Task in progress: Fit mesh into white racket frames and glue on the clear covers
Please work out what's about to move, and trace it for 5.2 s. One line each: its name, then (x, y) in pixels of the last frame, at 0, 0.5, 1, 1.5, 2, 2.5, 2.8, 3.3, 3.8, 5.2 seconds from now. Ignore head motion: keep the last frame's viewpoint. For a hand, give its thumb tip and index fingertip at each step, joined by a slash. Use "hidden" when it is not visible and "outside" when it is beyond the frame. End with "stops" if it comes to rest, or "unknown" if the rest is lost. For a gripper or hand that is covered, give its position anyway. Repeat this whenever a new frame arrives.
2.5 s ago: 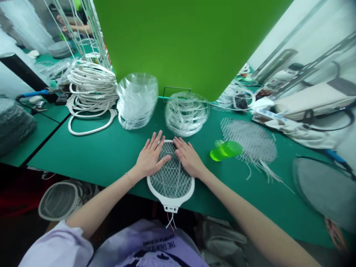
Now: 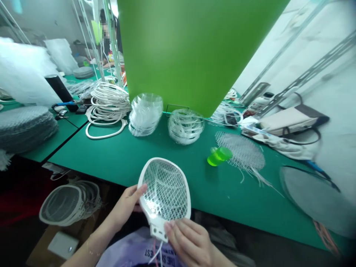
white racket frame half with lattice: (165, 194) (173, 226) (165, 245) (165, 242) (158, 233) (161, 200) (163, 179) stops
white racket frame half with lattice: (165, 196) (173, 231) (164, 250) (165, 246) (158, 237) (161, 202) (163, 180) stops
translucent green plastic rod: (219, 156) (219, 156) (219, 156) (219, 156) (219, 156) (219, 156) (219, 156) (218, 156) (175, 147) (183, 195)
left hand: (145, 183)/(148, 182) (137, 231)/(146, 218) (159, 258)/(168, 246) (158, 252)/(166, 240) (154, 238)/(161, 228) (167, 177)/(165, 177) (172, 165)/(171, 151) (175, 182)/(174, 165) (175, 182)/(172, 163) (181, 165)/(184, 162)
right hand: (173, 239)/(161, 230) (210, 249)/(193, 221) (175, 259)/(168, 242) (170, 251)/(167, 243) (170, 242)/(172, 242) (178, 185)/(178, 190) (179, 156)/(181, 167) (213, 147)/(220, 145) (175, 140)/(177, 136) (179, 190)/(179, 187)

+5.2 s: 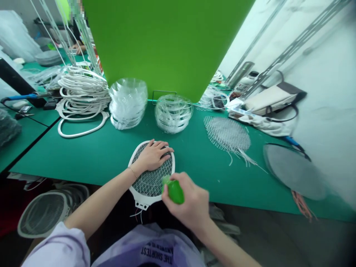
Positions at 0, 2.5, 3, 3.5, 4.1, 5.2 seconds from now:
white racket frame half with lattice: (152, 171) (172, 248) (167, 263) (164, 264) (159, 254) (153, 252)
white racket frame half with lattice: (152, 173) outside outside outside outside (153, 260)
translucent green plastic rod: (173, 189) (206, 138) stops
left hand: (170, 155)/(174, 151) (112, 259)/(129, 234) outside/(164, 257) outside outside/(159, 251) (156, 261)/(161, 261)
right hand: (169, 183)/(169, 180) (204, 263)/(196, 241) unknown

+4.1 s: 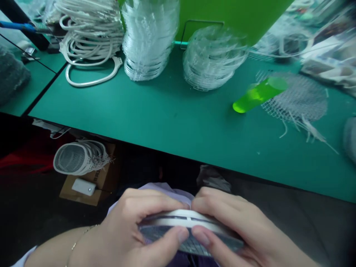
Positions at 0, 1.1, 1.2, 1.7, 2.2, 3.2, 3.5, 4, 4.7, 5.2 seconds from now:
white racket frame half with lattice: (188, 215) (175, 212) (183, 198) (213, 129) (202, 127) (206, 120) (206, 119) (201, 120) (187, 126) (203, 138)
white racket frame half with lattice: (188, 230) (175, 219) (182, 204) (202, 130) (193, 128) (190, 121) (188, 121) (181, 124) (152, 119) (139, 123)
fine metal mesh with red wire: hidden hidden hidden hidden hidden hidden hidden hidden (151, 113) (138, 122)
left hand: (191, 235)/(189, 213) (180, 219)/(185, 220) (179, 200)/(187, 174) (248, 161)/(231, 80) (218, 153)/(252, 57) (210, 128)/(241, 34) (208, 131)/(228, 52) (190, 137)/(241, 37) (133, 113)/(126, 75) (118, 114)/(112, 98)
right hand: (197, 223)/(194, 229) (187, 215)/(192, 223) (199, 191)/(199, 198) (271, 7)/(262, 72) (221, 99)/(228, 73) (240, 90)/(241, 73) (236, 96)/(229, 75) (210, 119)/(200, 114) (200, 116)/(199, 118) (239, 123)/(229, 121)

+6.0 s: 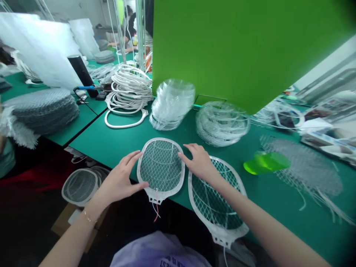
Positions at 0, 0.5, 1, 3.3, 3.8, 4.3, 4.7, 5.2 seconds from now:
white racket frame half with lattice: (161, 168) (165, 160) stops
fine metal mesh with red wire: (161, 166) (165, 165) (212, 190) hidden hidden (287, 212) (227, 187) (220, 191)
left hand: (147, 180)/(144, 153) (146, 194)/(137, 154) (201, 186)/(205, 177) (186, 174)/(187, 151) unknown
right hand: (179, 153)/(182, 146) (183, 147)/(185, 145) (223, 152)/(217, 153) unknown

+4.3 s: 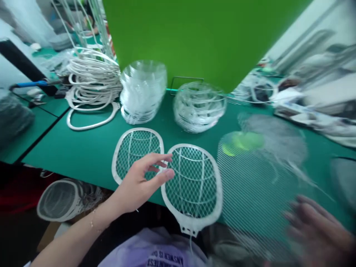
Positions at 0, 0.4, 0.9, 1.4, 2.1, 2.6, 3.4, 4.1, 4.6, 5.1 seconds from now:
fine metal mesh with red wire: (261, 193) (199, 178) (194, 183) (196, 183) (193, 182) (193, 176) stops
left hand: (174, 169)/(175, 156) (178, 174)/(173, 159) (171, 208)/(176, 179) (177, 215)/(176, 176) (177, 215)/(179, 195) (178, 212)/(182, 188) (177, 207)/(166, 165) (176, 209)/(181, 184) (191, 213)/(194, 185) (197, 209)/(201, 190)
right hand: (291, 202)/(284, 197) (237, 191)/(231, 190) (223, 191)/(221, 189) (224, 191)/(222, 190) (226, 187)/(227, 184) (218, 185)/(225, 169) (218, 178)/(218, 175) (219, 181)/(219, 171) (187, 168)/(186, 152) (203, 247)/(191, 238)

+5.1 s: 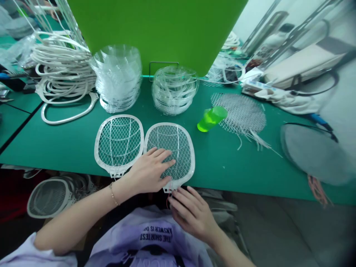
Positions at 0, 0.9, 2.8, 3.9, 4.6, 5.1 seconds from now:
white racket frame half with lattice: (119, 143) (119, 143) (96, 163) (118, 153) (109, 155) (155, 165)
left hand: (172, 177)/(176, 162) (170, 184)/(175, 164) (88, 177)/(108, 166) (118, 190)/(127, 182) (93, 190)/(95, 182) (126, 170)/(125, 163)
right hand: (180, 206)/(168, 200) (170, 204)/(162, 202) (92, 214)/(85, 217) (129, 194)/(127, 191) (94, 191)/(90, 188) (190, 172)/(186, 163)

